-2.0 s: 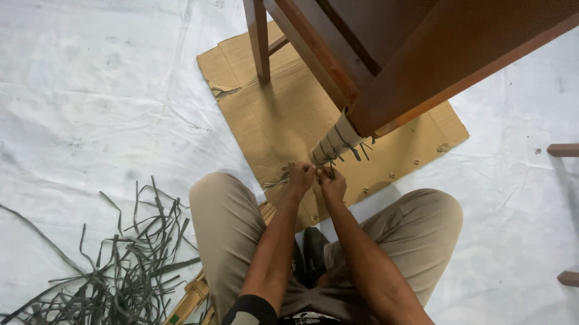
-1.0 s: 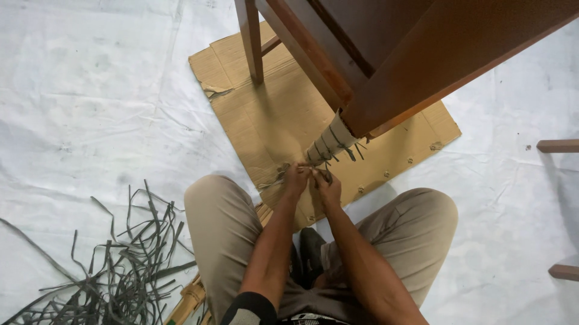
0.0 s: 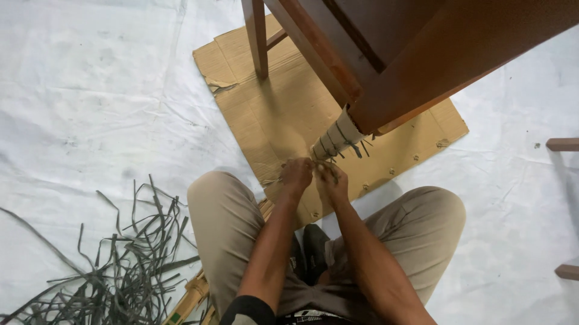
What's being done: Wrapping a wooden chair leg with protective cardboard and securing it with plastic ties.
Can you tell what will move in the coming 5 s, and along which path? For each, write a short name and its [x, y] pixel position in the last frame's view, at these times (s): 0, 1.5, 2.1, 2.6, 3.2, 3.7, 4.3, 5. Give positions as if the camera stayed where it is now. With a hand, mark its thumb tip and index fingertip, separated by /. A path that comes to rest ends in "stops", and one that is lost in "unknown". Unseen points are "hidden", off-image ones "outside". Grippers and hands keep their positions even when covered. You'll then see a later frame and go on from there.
left hand: [309, 170]/[311, 167] [315, 165]/[315, 164] [313, 170]/[313, 167] [313, 171]/[315, 167] [315, 164]/[316, 162] [311, 160]/[312, 161] [313, 158]/[310, 166] [319, 164]/[317, 171]
right hand: [320, 165]/[319, 163] [321, 165]/[325, 168] [317, 167]/[321, 166] [319, 163]/[322, 166] [319, 163]/[322, 168] [320, 166]/[323, 165] [320, 174]/[325, 174] [317, 179]/[319, 177]

